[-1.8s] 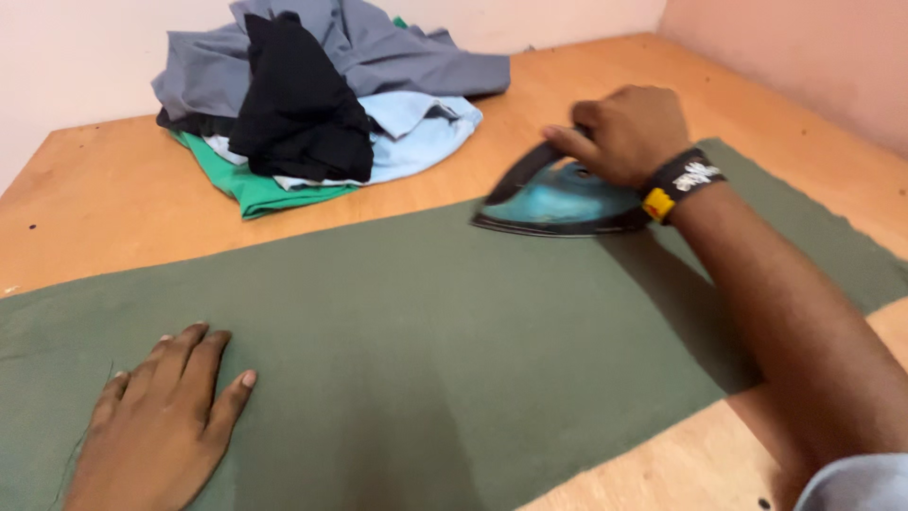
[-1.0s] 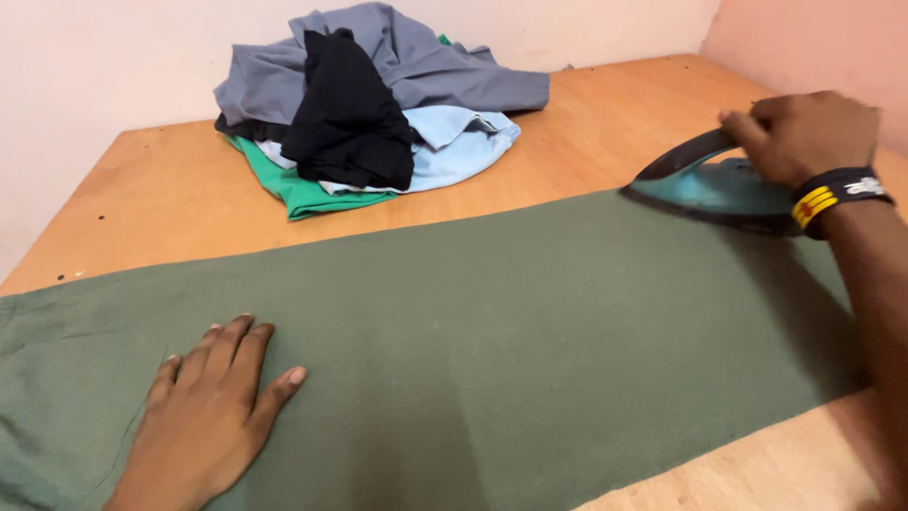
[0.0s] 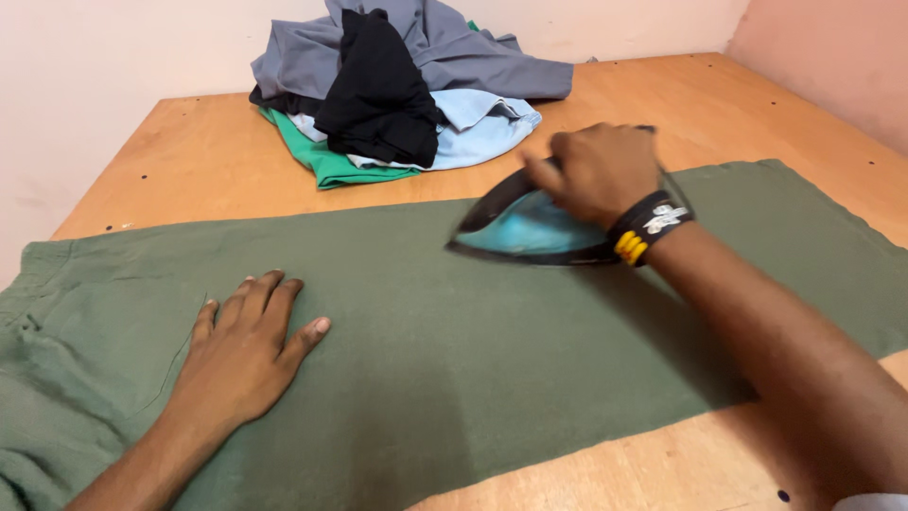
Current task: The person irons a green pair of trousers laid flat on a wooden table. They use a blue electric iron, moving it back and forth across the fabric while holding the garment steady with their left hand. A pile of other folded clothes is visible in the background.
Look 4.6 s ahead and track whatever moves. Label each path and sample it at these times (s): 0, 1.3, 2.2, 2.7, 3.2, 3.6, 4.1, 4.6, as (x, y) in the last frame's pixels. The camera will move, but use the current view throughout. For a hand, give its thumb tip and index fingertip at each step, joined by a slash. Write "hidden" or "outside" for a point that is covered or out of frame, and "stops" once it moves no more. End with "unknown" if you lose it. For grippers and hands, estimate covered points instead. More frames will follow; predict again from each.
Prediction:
blue and black electric iron: (542, 224) (612, 283) (601, 355) (818, 277) (725, 313) (476, 432) (560, 450) (839, 316)
left hand: (319, 325)/(295, 284) (324, 327)/(293, 282) (330, 329)/(301, 284) (331, 331)/(300, 287) (331, 335)/(300, 289) stops
right hand: (527, 158)/(569, 177) (608, 201)/(630, 225) (580, 324)/(632, 285) (815, 228)/(860, 237) (712, 267)/(771, 264) (428, 414)/(506, 366) (521, 429)/(598, 380) (845, 268)/(879, 274)

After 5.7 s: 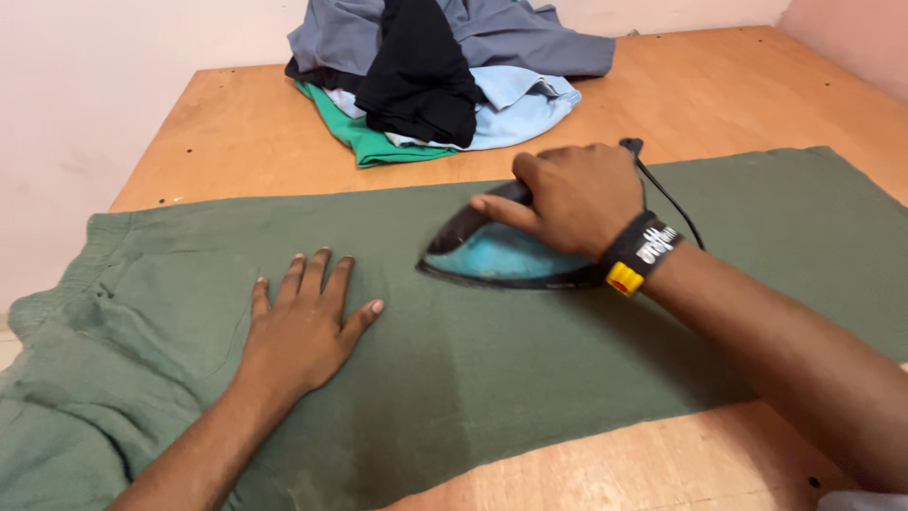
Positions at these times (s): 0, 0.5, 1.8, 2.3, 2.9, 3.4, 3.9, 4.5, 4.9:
blue and black electric iron: (514, 246) (554, 192) (648, 273) (464, 334) (320, 292) (281, 244) (253, 228) (324, 277) (301, 256)
left hand: (375, 306)/(343, 259) (373, 306)/(341, 259) (287, 337)/(246, 280) (128, 409)/(60, 343) (91, 439)/outside (172, 232)/(146, 223) (176, 228)/(154, 207) (166, 224)/(141, 198) (237, 198)/(227, 186)
right hand: (479, 205)/(542, 193) (523, 145)/(583, 138) (625, 244)/(651, 236) (430, 299)/(452, 253) (271, 246)/(275, 211) (215, 197)/(223, 170) (202, 181)/(201, 148) (270, 228)/(274, 195) (255, 206)/(253, 171)

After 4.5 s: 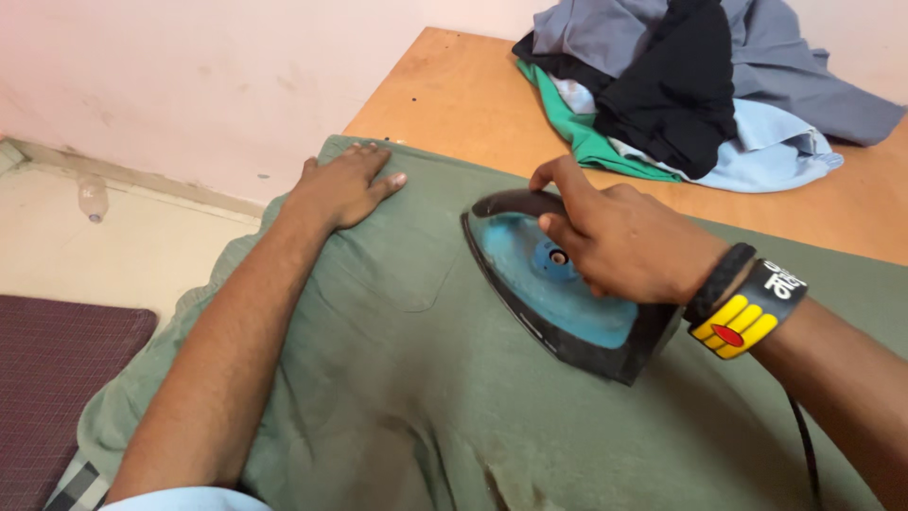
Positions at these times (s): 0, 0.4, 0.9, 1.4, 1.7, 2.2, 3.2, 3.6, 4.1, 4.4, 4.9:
blue and black electric iron: (563, 281) (535, 250) (539, 250) (496, 205) (474, 185) (494, 216) (526, 284) (467, 231) (429, 178) (445, 208) (561, 354)
left hand: (402, 176)/(384, 146) (461, 171)/(448, 156) (393, 169)/(378, 140) (384, 181)/(370, 156) (390, 187)/(367, 157) (388, 193)/(367, 156) (381, 183)/(366, 153) (375, 181)/(358, 148) (371, 180)/(352, 147) (369, 177)/(351, 147) (346, 184)/(331, 159)
right hand: (537, 219)/(542, 187) (515, 191)/(521, 157) (517, 189)/(523, 154) (473, 144)/(481, 115) (449, 119)/(457, 92) (467, 160)/(476, 131) (494, 219)/(503, 182) (438, 166)/(452, 136) (401, 113)/(420, 87) (411, 148)/(427, 115) (527, 305)/(534, 259)

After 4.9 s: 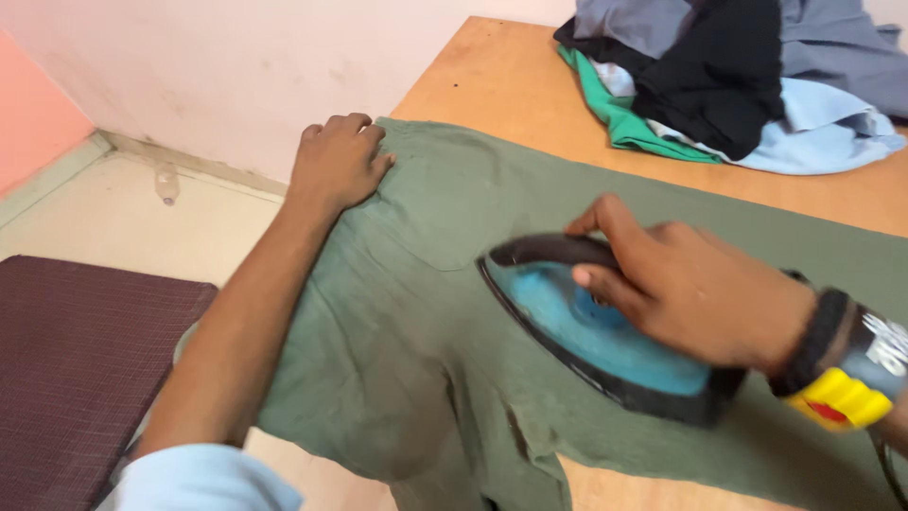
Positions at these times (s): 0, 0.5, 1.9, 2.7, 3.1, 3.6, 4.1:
blue and black electric iron: (603, 326) (658, 378) (439, 277) (620, 373) (622, 362) (545, 278) (494, 211)
left hand: (394, 163)/(380, 138) (387, 326)/(388, 258) (377, 323)/(339, 253) (369, 322)/(338, 259) (368, 324)/(347, 260) (370, 328)/(349, 263) (375, 331)/(354, 264)
right hand: (572, 277)/(579, 234) (631, 320)/(632, 279) (410, 227)/(425, 196) (605, 334)/(601, 293) (610, 314)/(613, 257) (525, 222)/(542, 168) (474, 153)/(501, 131)

